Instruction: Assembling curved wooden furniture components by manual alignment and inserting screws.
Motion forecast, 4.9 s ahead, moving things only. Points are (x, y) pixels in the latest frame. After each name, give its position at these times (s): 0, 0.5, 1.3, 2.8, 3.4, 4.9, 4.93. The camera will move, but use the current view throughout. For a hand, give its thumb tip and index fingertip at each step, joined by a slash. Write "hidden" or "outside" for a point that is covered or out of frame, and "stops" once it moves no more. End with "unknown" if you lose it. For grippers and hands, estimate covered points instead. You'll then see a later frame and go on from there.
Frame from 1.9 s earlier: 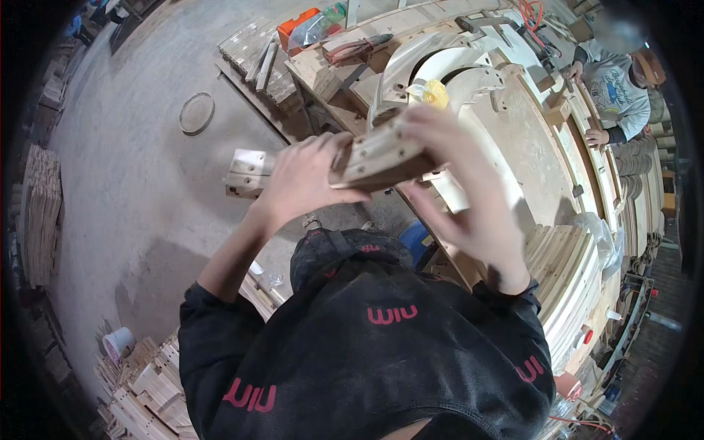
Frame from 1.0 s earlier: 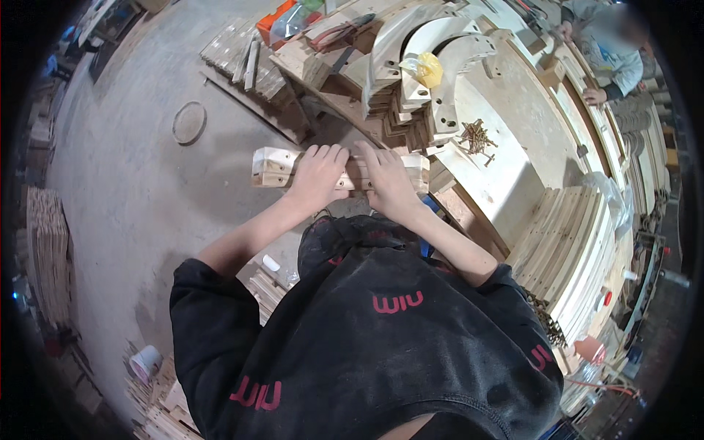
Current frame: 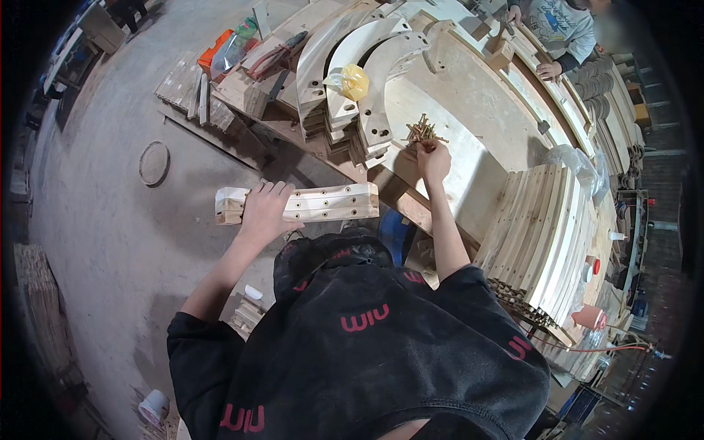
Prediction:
bundle of curved wooden pieces with drilled holes: (298, 205) (307, 201) (321, 202) (320, 202) (309, 207) (319, 210) (319, 209)
brass screw: (421, 144) (423, 149) (333, 190) (325, 194) hidden hidden hidden
left hand: (298, 226)/(290, 193) (307, 221)/(302, 188) (323, 225)/(317, 193) (319, 221)/(315, 191) (309, 227)/(305, 196) (322, 228)/(315, 199) (322, 228)/(315, 197)
right hand: (419, 145)/(424, 147) (423, 155)/(423, 156) (341, 192)/(338, 186) (338, 218)/(330, 196) (405, 157)/(404, 148) (330, 211)/(331, 205) (333, 210)/(335, 205)

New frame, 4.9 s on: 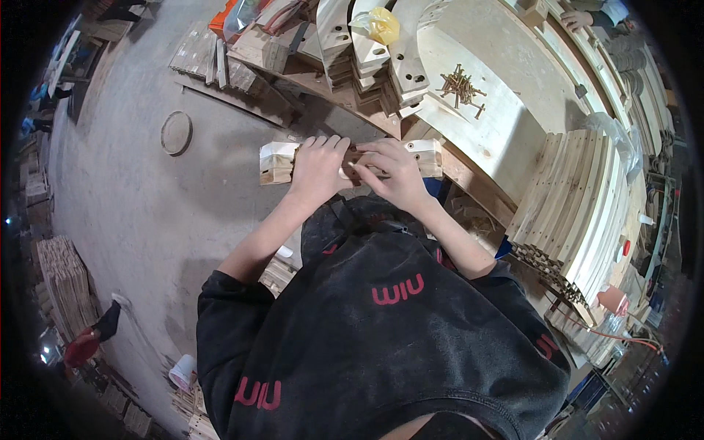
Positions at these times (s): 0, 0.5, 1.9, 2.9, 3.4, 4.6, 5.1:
bundle of curved wooden pieces with drilled holes: (350, 163) (349, 159) (361, 155) (358, 154) (358, 155) (366, 152) (369, 155)
brass screw: hidden hidden (378, 150) (363, 168) (366, 164) hidden hidden
brass screw: hidden hidden hidden hidden hidden (455, 126) (410, 143)
left hand: (353, 182)/(345, 150) (350, 181)/(345, 146) (366, 177)/(358, 140) (359, 173)/(356, 140) (358, 173)/(354, 139) (367, 174)/(362, 139) (369, 177)/(368, 139)
right hand: (365, 164)/(367, 158) (451, 110)/(451, 104) (386, 154)/(387, 143) (372, 167)/(375, 155) (372, 159)/(378, 152) (468, 128)/(473, 119) (418, 146)/(419, 131)

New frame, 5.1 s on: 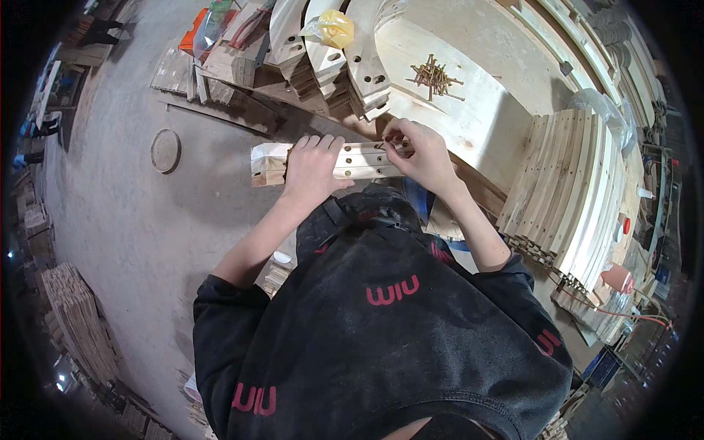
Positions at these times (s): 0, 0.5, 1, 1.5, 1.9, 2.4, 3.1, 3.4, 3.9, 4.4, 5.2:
bundle of curved wooden pieces with drilled holes: (343, 161) (341, 163) (344, 166) (336, 165) (335, 167) (345, 168) (336, 170) (333, 171) (338, 171) (342, 169) (337, 163)
brass screw: hidden hidden hidden (452, 91) (456, 109) (384, 151) (371, 155) (399, 149) (397, 158) (407, 152) hidden
left hand: (347, 182)/(340, 145) (345, 186)/(338, 147) (348, 186)/(340, 151) (339, 187)/(329, 151) (340, 189)/(329, 155) (345, 188)/(337, 157) (339, 191)/(331, 158) (337, 192)/(327, 160) (343, 192)/(332, 161) (345, 189)/(337, 156) (341, 186)/(330, 152)
right hand: (391, 147)/(391, 132) (383, 143)/(388, 132) (377, 146)/(392, 129) (446, 95)/(460, 89) (463, 114)/(474, 101) (399, 146)/(388, 122) (385, 150)/(364, 119) (409, 139)/(387, 111) (401, 157)/(379, 127) (403, 140)/(414, 124) (466, 91)/(468, 71)

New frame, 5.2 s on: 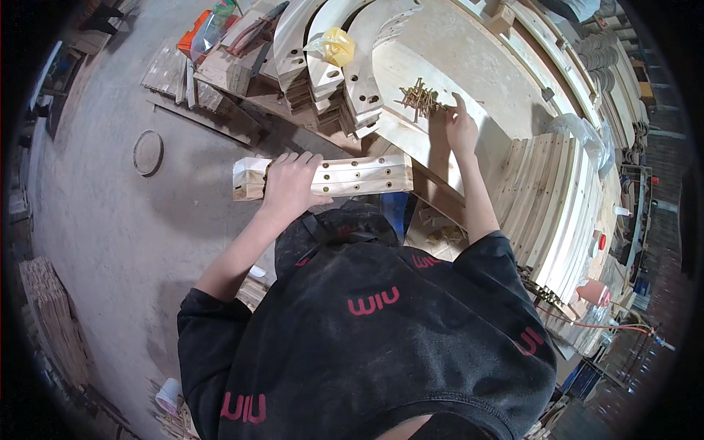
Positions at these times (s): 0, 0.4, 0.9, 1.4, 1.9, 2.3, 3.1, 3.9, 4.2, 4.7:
brass screw: (444, 108) (403, 139) (364, 168) (358, 168) hidden hidden hidden hidden hidden hidden
brass screw: hidden hidden hidden hidden hidden (438, 114) (365, 171) (384, 166) stops
left hand: (326, 200)/(317, 166) (324, 197)/(316, 164) (325, 193)/(318, 159) (325, 190)/(318, 156) (324, 192)/(317, 157) (324, 191)/(315, 158) (325, 190)/(319, 158) (317, 192)/(311, 158) stops
right hand: (449, 114)/(453, 95) (420, 140)/(427, 119) (375, 167)/(372, 139) (362, 168)/(361, 145) (431, 114)/(439, 102) (444, 118)/(448, 103) (377, 169)/(363, 149) (394, 159)/(384, 150) (397, 160)/(389, 152) (383, 165)/(380, 151)

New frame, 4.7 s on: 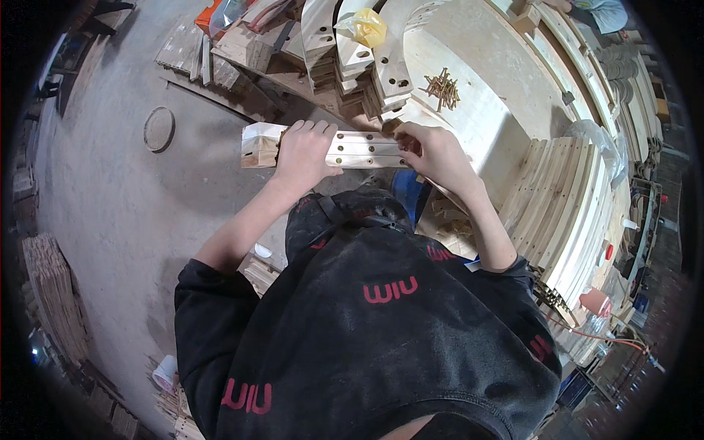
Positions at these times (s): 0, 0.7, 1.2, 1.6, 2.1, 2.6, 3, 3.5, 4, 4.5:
brass screw: hidden hidden hidden (460, 95) (379, 160) (371, 164) (370, 161) hidden hidden hidden
brass screw: hidden hidden hidden hidden hidden hidden hidden hidden (423, 77) (408, 154)
right hand: (405, 152)/(403, 137) (448, 100)/(459, 93) (452, 99)/(462, 93) (460, 96)/(467, 91) (390, 156)/(389, 135) (380, 166)/(374, 147) (376, 160)/(380, 140) (453, 90)/(475, 75) (421, 80)/(432, 54) (420, 147)/(433, 105)

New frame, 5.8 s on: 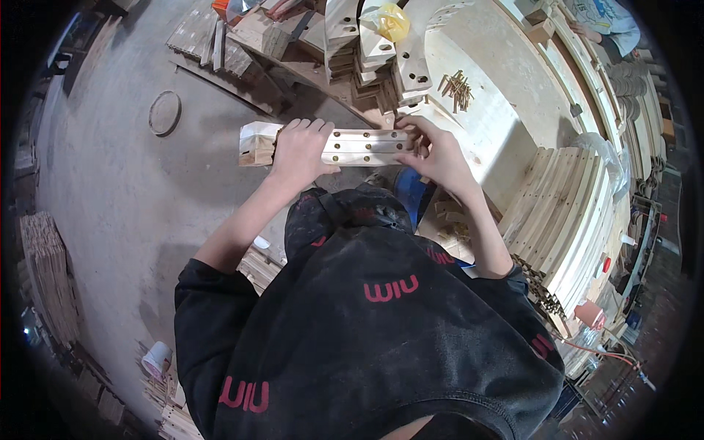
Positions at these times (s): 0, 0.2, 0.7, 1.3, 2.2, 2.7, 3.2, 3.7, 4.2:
bundle of curved wooden pieces with drilled holes: (331, 146) (319, 148) (292, 145) (248, 98) (205, 140) (249, 159) (299, 165) (318, 169) (314, 172)
brass screw: hidden hidden hidden hidden hidden hidden (440, 148) (360, 162) (354, 163)
left hand: (333, 168)/(327, 136) (323, 168)/(315, 137) (291, 166)/(287, 131) (251, 102)/(226, 111) (219, 147)/(198, 143) (248, 170)/(241, 144) (298, 177)/(303, 149) (320, 182)/(331, 153) (316, 181)/(327, 154)
right hand: (403, 163)/(397, 128) (393, 153)/(398, 130) (326, 151)/(313, 114) (252, 124)/(271, 105) (298, 190)/(303, 170) (431, 88)/(446, 82) (436, 148)/(444, 137) (371, 163)/(378, 157) (357, 161)/(364, 153)

